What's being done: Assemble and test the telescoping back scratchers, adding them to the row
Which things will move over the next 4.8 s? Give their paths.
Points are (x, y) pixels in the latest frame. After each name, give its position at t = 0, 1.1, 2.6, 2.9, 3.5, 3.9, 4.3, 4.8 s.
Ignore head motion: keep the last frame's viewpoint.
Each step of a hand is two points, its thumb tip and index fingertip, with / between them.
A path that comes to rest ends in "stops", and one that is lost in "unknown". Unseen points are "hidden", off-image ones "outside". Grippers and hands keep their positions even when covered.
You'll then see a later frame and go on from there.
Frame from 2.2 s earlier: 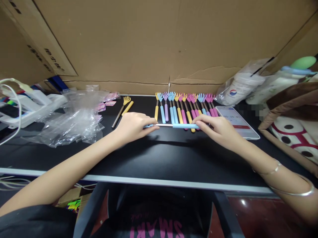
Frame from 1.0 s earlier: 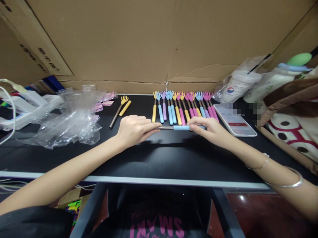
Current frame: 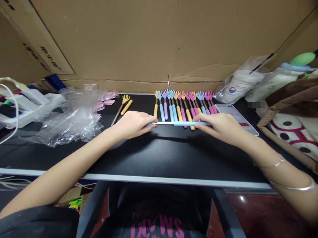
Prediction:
blue telescoping back scratcher: (175, 124) (175, 128) (175, 128) (175, 126) (175, 131) stops
left hand: (154, 125)/(153, 124) (154, 129)/(149, 128) (156, 131)/(157, 127) (150, 129)/(154, 124) (149, 127)/(151, 127) stops
right hand: (195, 126)/(195, 124) (191, 132)/(194, 129) (192, 131)/(193, 130) (196, 130)/(194, 126) (195, 134)/(195, 131) stops

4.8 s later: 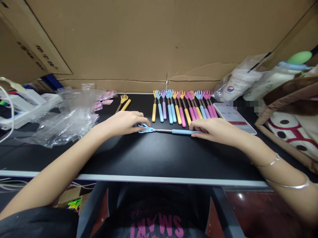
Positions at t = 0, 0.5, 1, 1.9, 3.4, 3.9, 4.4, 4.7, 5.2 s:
left hand: (145, 128)/(148, 126) (145, 126)/(147, 128) (145, 125)/(146, 127) (145, 125)/(146, 126) (146, 125)/(147, 127) (145, 126)/(147, 127) (148, 125)/(147, 127) (151, 130)/(151, 129) (154, 134)/(154, 131)

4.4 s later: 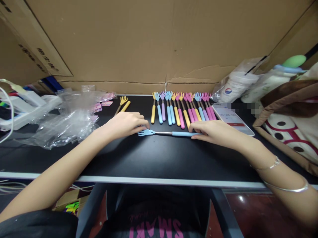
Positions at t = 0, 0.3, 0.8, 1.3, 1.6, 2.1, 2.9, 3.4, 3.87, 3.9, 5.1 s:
blue telescoping back scratcher: (172, 134) (173, 134) (173, 135) (171, 132) (172, 127) (172, 128) (172, 110) (177, 108) (170, 108) (170, 108) (175, 113)
left hand: (147, 127)/(146, 129) (150, 131)/(150, 130) (153, 136)/(153, 132) (149, 130)/(152, 128) (153, 127)/(153, 124) (161, 130)/(160, 127) (138, 109)/(134, 108) (112, 107)/(109, 104) (83, 103)/(83, 105) (82, 103)/(82, 105) (86, 107)/(83, 104)
right hand: (192, 137)/(193, 134) (193, 137)/(193, 133) (192, 137)/(194, 135) (192, 136)/(189, 133) (193, 129)/(189, 126) (185, 130)/(173, 123) (209, 114)/(201, 108) (242, 114)/(236, 110) (252, 115)/(245, 109) (252, 115)/(245, 110) (263, 117)/(273, 118)

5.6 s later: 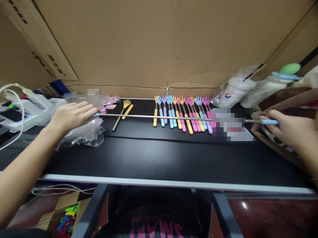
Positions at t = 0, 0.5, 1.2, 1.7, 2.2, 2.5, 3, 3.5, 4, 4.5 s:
blue telescoping back scratcher: (179, 118) (179, 120) (177, 130) (178, 129) (178, 134) (177, 134) (179, 136) (179, 138) (177, 136) (177, 135)
left hand: (97, 113)/(92, 113) (115, 115)/(111, 116) (163, 132)/(153, 131) (156, 130)/(147, 129) (157, 136)/(150, 135) (157, 138)/(150, 137) (157, 140)/(150, 139) (158, 142)/(150, 141) (156, 137)/(152, 136) (159, 137)/(155, 134)
right hand: (257, 125)/(266, 120) (245, 124)/(244, 121) (193, 130)/(192, 128) (206, 127)/(208, 127) (204, 132)/(204, 132) (203, 132)/(203, 132) (202, 135)/(203, 135) (200, 137)/(205, 137) (198, 139)/(196, 134) (195, 137)/(195, 135)

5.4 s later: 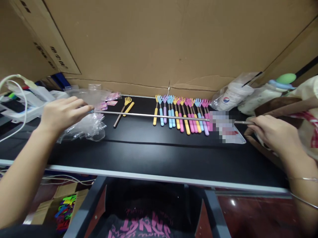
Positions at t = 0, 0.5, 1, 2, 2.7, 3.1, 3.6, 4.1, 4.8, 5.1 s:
blue telescoping back scratcher: (171, 117) (173, 120) (174, 121) (178, 120) (178, 120) (177, 121) (178, 122) (180, 137) (179, 118) (176, 119)
left hand: (88, 108)/(90, 111) (98, 112)/(96, 115) (127, 117)/(121, 117) (127, 115)/(118, 116) (99, 114)/(92, 114) (101, 113)/(95, 112) (130, 118)/(121, 118) (168, 138)/(157, 137) (110, 112)/(100, 111) (99, 110)/(90, 112)
right hand: (248, 126)/(249, 125) (242, 131)/(245, 130) (218, 128)/(227, 130) (227, 127)/(236, 128) (250, 128)/(254, 126) (249, 128)/(256, 131) (227, 127)/(233, 129) (181, 132)/(183, 133) (244, 123)/(256, 129) (246, 124)/(255, 128)

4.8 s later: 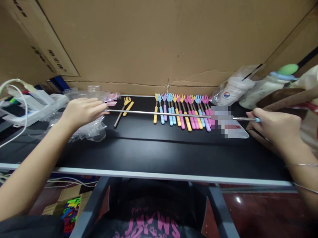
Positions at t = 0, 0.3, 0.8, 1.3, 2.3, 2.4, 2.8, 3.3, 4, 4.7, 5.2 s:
blue telescoping back scratcher: (180, 115) (177, 116) (171, 124) (179, 133) (179, 116) (180, 117) (180, 119) (177, 117) (177, 131) (182, 117) (181, 117)
left hand: (110, 112)/(100, 111) (99, 111)/(91, 113) (135, 122)/(127, 123) (170, 135)/(159, 134) (104, 112)/(99, 111) (104, 113)/(99, 111) (100, 114)/(98, 113) (109, 112)/(107, 111) (162, 130)/(153, 130) (117, 115)/(111, 114) (103, 111)/(99, 113)
right hand: (247, 117)/(259, 122) (248, 118)/(258, 121) (207, 126)/(206, 124) (183, 129)/(183, 130) (252, 117)/(260, 120) (251, 118)/(260, 121) (253, 122)/(263, 123) (240, 121)/(247, 122) (191, 126)/(191, 127) (245, 115)/(255, 121) (257, 115)/(266, 118)

